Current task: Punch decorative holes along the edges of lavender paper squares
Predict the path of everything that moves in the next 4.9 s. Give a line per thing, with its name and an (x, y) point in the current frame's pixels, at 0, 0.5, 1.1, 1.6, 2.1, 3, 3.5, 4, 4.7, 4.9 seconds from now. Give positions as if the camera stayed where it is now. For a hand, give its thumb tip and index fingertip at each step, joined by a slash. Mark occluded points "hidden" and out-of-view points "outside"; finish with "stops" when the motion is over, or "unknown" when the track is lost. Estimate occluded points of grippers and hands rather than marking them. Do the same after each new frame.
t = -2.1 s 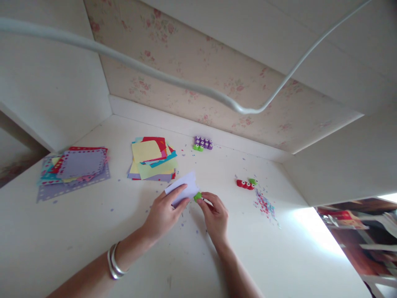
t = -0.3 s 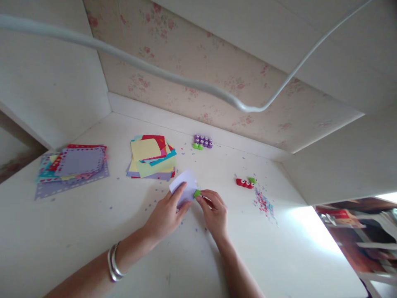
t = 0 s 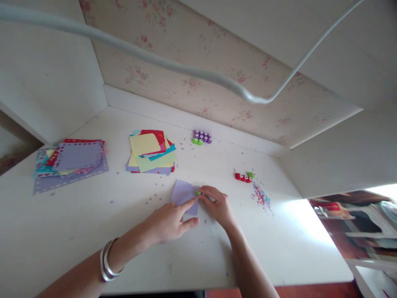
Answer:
green craft punch: (198, 194) (198, 195) (198, 194) (198, 194) (196, 194) (204, 194) (226, 201) (241, 196) (259, 185) (256, 171)
left hand: (196, 220)/(199, 202) (188, 211)/(192, 201) (193, 217)/(192, 206) (194, 218)/(193, 206) (194, 218)/(192, 207) (193, 216)/(193, 206) (189, 210)/(194, 206) (187, 204)/(187, 188) (183, 203)/(187, 187) (183, 204)/(187, 187)
right hand: (201, 195)/(198, 192) (205, 200)/(199, 193) (204, 200)/(198, 193) (202, 201)/(197, 194) (200, 198)/(196, 199) (207, 198)/(204, 192) (228, 205)/(223, 201) (245, 199)/(243, 194) (262, 186)/(261, 183) (260, 173)/(258, 170)

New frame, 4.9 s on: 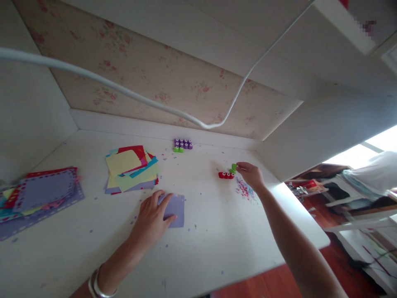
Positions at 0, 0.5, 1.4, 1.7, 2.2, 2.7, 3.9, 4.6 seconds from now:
lavender paper square: (173, 210) (173, 210) (173, 210) (164, 209) (169, 204) (174, 208) (176, 211) (177, 210)
green craft punch: (234, 167) (228, 171) stops
green craft punch: (181, 150) (181, 150) (181, 150) (182, 155) (190, 190) (188, 197) (184, 199) (182, 199)
left hand: (171, 214)/(172, 196) (171, 214)/(172, 196) (169, 215)/(170, 197) (164, 209)/(167, 193) (170, 204)/(175, 198) (175, 207)/(178, 202) (177, 222)/(180, 214) (177, 222)/(180, 214)
right hand: (238, 168)/(236, 166) (230, 166)/(226, 164) (182, 154)/(178, 147) (182, 156)/(179, 154) (193, 191)/(192, 185) (190, 200)/(190, 195) (188, 203)/(183, 198) (186, 203)/(180, 204)

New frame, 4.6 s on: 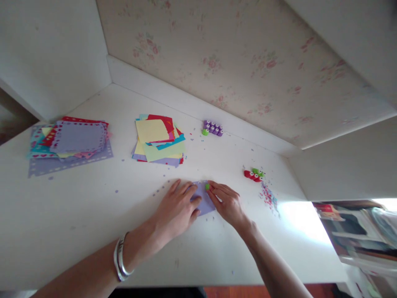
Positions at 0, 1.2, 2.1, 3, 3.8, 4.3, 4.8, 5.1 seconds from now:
lavender paper square: (202, 199) (201, 197) (201, 197) (198, 192) (198, 197) stops
green craft punch: (207, 187) (272, 171) hidden (256, 170) stops
green craft punch: (205, 132) (205, 132) (205, 132) (215, 173) (213, 181) stops
left hand: (199, 210)/(202, 202) (197, 206)/(204, 201) (191, 194)/(194, 181) (194, 181)/(195, 180) (196, 186)/(197, 184) stops
right hand: (211, 193)/(204, 192) (272, 172)/(268, 169) (229, 147)/(225, 141) (218, 176)/(217, 168) (215, 187)/(214, 178) (214, 189)/(212, 181) (214, 190)/(212, 182) (215, 188)/(215, 179)

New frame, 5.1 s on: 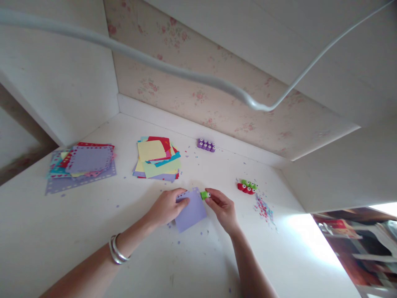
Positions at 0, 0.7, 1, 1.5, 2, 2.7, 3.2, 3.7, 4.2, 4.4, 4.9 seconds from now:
lavender paper square: (190, 209) (191, 212) (191, 211) (191, 211) (191, 212) (191, 212) (190, 212) (189, 216) (191, 218) stops
green craft punch: (204, 195) (204, 196) (204, 196) (204, 195) (204, 195) (203, 196) (203, 199) (200, 203) (197, 203) stops
left hand: (189, 199)/(191, 198) (190, 200)/(191, 199) (189, 200)/(191, 199) (190, 200)/(192, 199) (190, 200)/(191, 200) (189, 199)/(190, 200) (189, 199)/(191, 201) (189, 204)/(192, 197) (193, 213)/(193, 202) stops
right hand: (207, 200)/(207, 192) (206, 202)/(205, 195) (206, 202)/(205, 195) (206, 199)/(206, 193) (207, 198)/(207, 192) (205, 201)/(206, 194) (205, 205)/(204, 198) (202, 209)/(200, 203) (204, 210)/(199, 204) stops

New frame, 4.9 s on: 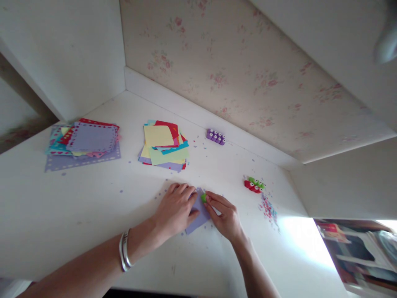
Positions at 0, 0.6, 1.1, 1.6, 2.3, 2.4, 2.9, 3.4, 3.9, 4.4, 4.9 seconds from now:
lavender paper square: (197, 212) (198, 214) (197, 221) (195, 211) (195, 200) (195, 200) (195, 200) (195, 200) (193, 200) (191, 191) (193, 196)
green craft punch: (204, 198) (203, 197) (204, 197) (205, 197) (226, 197) (234, 192) (251, 177) (249, 177) stops
purple craft punch: (222, 142) (222, 142) (222, 142) (222, 142) (222, 142) (222, 142) (222, 142) (223, 142) (224, 142) (222, 185) (213, 192)
left hand: (200, 210)/(199, 198) (202, 211)/(205, 197) (206, 205)/(220, 196) (204, 216)/(211, 194) (204, 212)/(205, 198) (204, 208)/(205, 197) (202, 200)/(204, 192) (201, 199)/(204, 191) (195, 197)/(197, 180) (194, 185)/(192, 164) (197, 189)/(199, 172)
right hand: (208, 206)/(203, 200) (208, 204)/(203, 205) (211, 205)/(206, 208) (212, 205)/(206, 199) (236, 202)/(232, 197) (243, 198)/(239, 193) (261, 177)/(256, 174) (249, 167)/(244, 163) (225, 146)/(222, 141) (227, 187)/(225, 181) (220, 195)/(217, 190)

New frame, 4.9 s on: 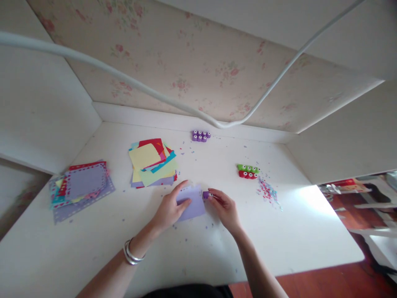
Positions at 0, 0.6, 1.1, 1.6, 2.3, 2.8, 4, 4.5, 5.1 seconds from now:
purple craft punch: (206, 195) (203, 199) (201, 201) (199, 200) (198, 199) (200, 201) hidden (253, 165) (253, 165)
left hand: (188, 199)/(188, 182) (189, 200)/(186, 181) (193, 203)/(192, 185) (193, 210)/(193, 195) (193, 210)/(193, 196) (193, 210)/(193, 196) (193, 209)/(193, 197) (193, 210)/(194, 197) (186, 207)/(188, 191)
right hand: (211, 197)/(209, 193) (206, 202)/(203, 199) (207, 198)/(204, 197) (203, 196)/(203, 199) (201, 197)/(198, 195) (204, 198)/(200, 199) unknown

